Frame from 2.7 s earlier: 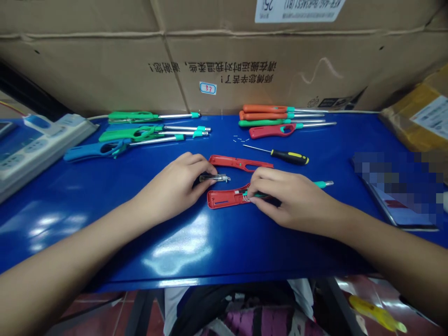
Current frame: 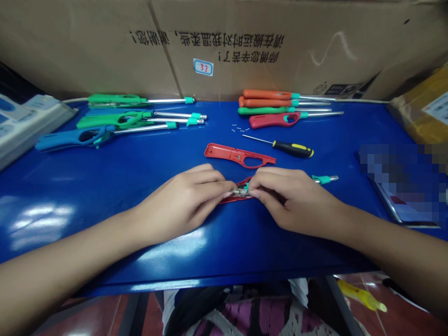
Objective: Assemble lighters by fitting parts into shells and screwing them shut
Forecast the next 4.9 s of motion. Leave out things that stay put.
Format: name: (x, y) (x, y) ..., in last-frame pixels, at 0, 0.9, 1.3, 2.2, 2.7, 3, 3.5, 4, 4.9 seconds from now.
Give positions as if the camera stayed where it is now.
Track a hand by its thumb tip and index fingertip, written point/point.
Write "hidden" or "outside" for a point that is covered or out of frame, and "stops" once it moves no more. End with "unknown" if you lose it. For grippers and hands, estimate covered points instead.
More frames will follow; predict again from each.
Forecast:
red lighter body with metal nozzle: (239, 195) (239, 193) (239, 193) (239, 193) (239, 194) (240, 194) (240, 193) (239, 192) (235, 185)
clear lighter fuel tank: (230, 193) (226, 186) (226, 187) (225, 190) (224, 188) (223, 188) (218, 195) (216, 192) (213, 188)
left hand: (228, 196)/(240, 194) (228, 193)/(239, 182) (227, 192)/(239, 182) (232, 195)/(243, 182) (231, 192)/(240, 181) (231, 194)/(239, 184) (224, 199)/(232, 196) (228, 196)/(233, 193) (225, 191)/(229, 189)
right hand: (256, 191)/(253, 200) (255, 184)/(253, 190) (254, 184)/(250, 189) (252, 181)/(252, 192) (252, 185)/(253, 190) (250, 184)/(250, 189) (259, 178)/(256, 182) (256, 183)/(247, 182) (253, 205)/(232, 182)

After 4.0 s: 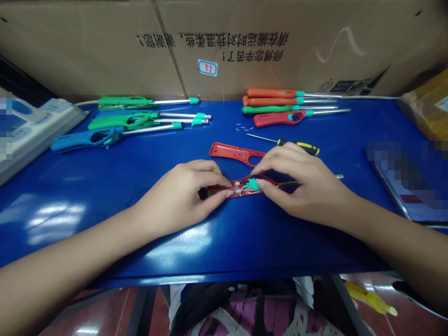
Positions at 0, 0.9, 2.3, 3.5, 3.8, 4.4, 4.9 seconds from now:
red lighter body with metal nozzle: (244, 189) (240, 183) (249, 181) (247, 185) (247, 185) (249, 188) (248, 189)
red lighter shell cover: (242, 155) (242, 155) (242, 155) (251, 140) (242, 156) (248, 174) (246, 181)
clear lighter fuel tank: (221, 190) (218, 186) (225, 180) (227, 187) (227, 187) hidden hidden
left hand: (233, 194)/(238, 191) (230, 189)/(234, 187) (231, 193)/(244, 186) (225, 178)/(233, 150) (216, 170)/(231, 151) (229, 191)/(235, 170) (225, 194)/(232, 180)
right hand: (260, 181)/(252, 180) (258, 203)/(237, 181) (271, 180)/(263, 175) (275, 148)/(277, 153) (268, 157)/(271, 162) (260, 183)/(253, 165) (257, 190)/(254, 176)

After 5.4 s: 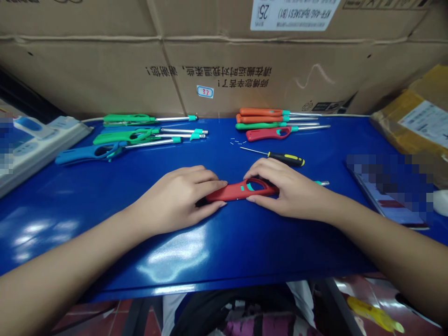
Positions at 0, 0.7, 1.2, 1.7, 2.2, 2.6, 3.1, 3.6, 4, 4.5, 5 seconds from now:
red lighter body with metal nozzle: (240, 197) (241, 197) (240, 198) (240, 191) (238, 190) (234, 180) (231, 174) (237, 181) (238, 187) (241, 185) (241, 185)
red lighter shell cover: (239, 190) (240, 191) (239, 192) (238, 186) (238, 185) (234, 175) (231, 171) (237, 177) (238, 184) (241, 182) (241, 182)
left hand: (222, 201)/(226, 190) (221, 203)/(225, 191) (221, 203)/(226, 191) (225, 198)/(231, 188) (226, 197)/(233, 190) (216, 188)/(222, 180) (219, 167)/(214, 189) (227, 192)/(233, 177) (230, 200)/(238, 186) (229, 199)/(236, 181) (228, 196)/(235, 179)
right hand: (251, 198)/(247, 185) (252, 199)/(247, 185) (249, 200)/(246, 186) (249, 192)/(247, 188) (246, 190)/(246, 187) (254, 180)/(254, 176) (250, 188)/(242, 168) (254, 188)/(241, 175) (253, 194)/(238, 184) (253, 192)/(241, 179) (250, 190)/(241, 179)

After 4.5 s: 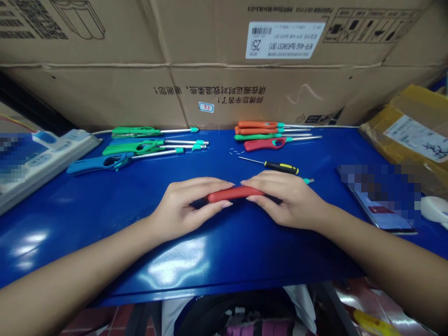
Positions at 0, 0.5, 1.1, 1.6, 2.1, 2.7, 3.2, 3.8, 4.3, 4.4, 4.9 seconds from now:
red lighter body with metal nozzle: (239, 193) (239, 193) (234, 183) (232, 186) (232, 175) (233, 178) (234, 187) (238, 191) (242, 193) (245, 195) (254, 202)
red lighter shell cover: (239, 190) (239, 190) (234, 181) (232, 183) (232, 175) (233, 176) (234, 186) (238, 190) (242, 192) (245, 194) (254, 201)
black and yellow screwdriver: (273, 166) (273, 166) (273, 166) (273, 166) (273, 166) (273, 166) (274, 164) (274, 166) (276, 152) (278, 149) (273, 154)
left hand: (228, 206)/(235, 190) (227, 203)/(234, 187) (218, 182)/(222, 171) (214, 167)/(219, 169) (216, 175)/(211, 158) (220, 182)/(217, 164) (224, 194)/(224, 182) (218, 199)/(224, 187) (221, 200)/(229, 189) (223, 203)/(232, 191) (233, 203)/(234, 187)
right hand: (250, 199)/(239, 187) (248, 198)/(239, 187) (253, 190)/(251, 189) (250, 192)/(262, 190) (258, 185)/(260, 186) (257, 182)/(258, 188) (271, 166)/(272, 162) (278, 170)/(278, 168) (278, 159)/(277, 156) (279, 156)/(278, 152) (281, 147)/(284, 146)

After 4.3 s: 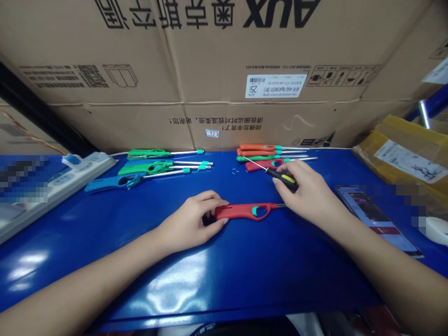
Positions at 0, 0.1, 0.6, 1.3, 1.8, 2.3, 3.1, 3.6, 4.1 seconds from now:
red lighter body with metal nozzle: (245, 212) (247, 214) (256, 221) (257, 220) (256, 220) (255, 220) (259, 225) stops
red lighter shell cover: (245, 211) (247, 213) (256, 220) (257, 219) (256, 219) (255, 219) (259, 224) stops
black and yellow screwdriver: (274, 174) (276, 171) (271, 177) (270, 188) (272, 192) (268, 205) (256, 195) (251, 204) (249, 204)
tiny silver screw: hidden hidden (224, 180) (227, 206) (226, 212) (225, 216) (226, 227) (226, 234) (226, 233)
left hand: (225, 219)/(233, 207) (227, 222)/(235, 209) (236, 222)/(237, 206) (231, 209)/(231, 209) (230, 216)/(231, 214) (226, 218)/(225, 220) (238, 241)/(241, 221) stops
right hand: (277, 180)/(276, 176) (278, 177)/(277, 174) (278, 171)/(281, 169) (275, 173)/(280, 179) (275, 175)/(280, 181) (268, 209)/(270, 192) (257, 177)/(261, 180) (246, 193)/(253, 193) (245, 196)/(253, 193)

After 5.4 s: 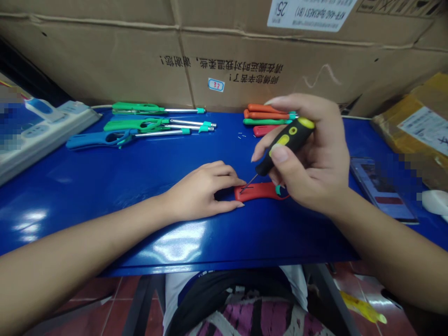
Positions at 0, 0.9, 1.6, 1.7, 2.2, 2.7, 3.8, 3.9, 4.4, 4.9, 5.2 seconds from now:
right hand: (271, 154)/(274, 105) (260, 168)/(266, 135) (258, 173)/(262, 117) (255, 172)/(262, 132) (259, 159)/(272, 135) (275, 164)/(268, 142) (264, 164)/(263, 127) (259, 163)/(267, 146) (258, 166)/(264, 138) (251, 178)/(256, 132) (258, 176)/(265, 142)

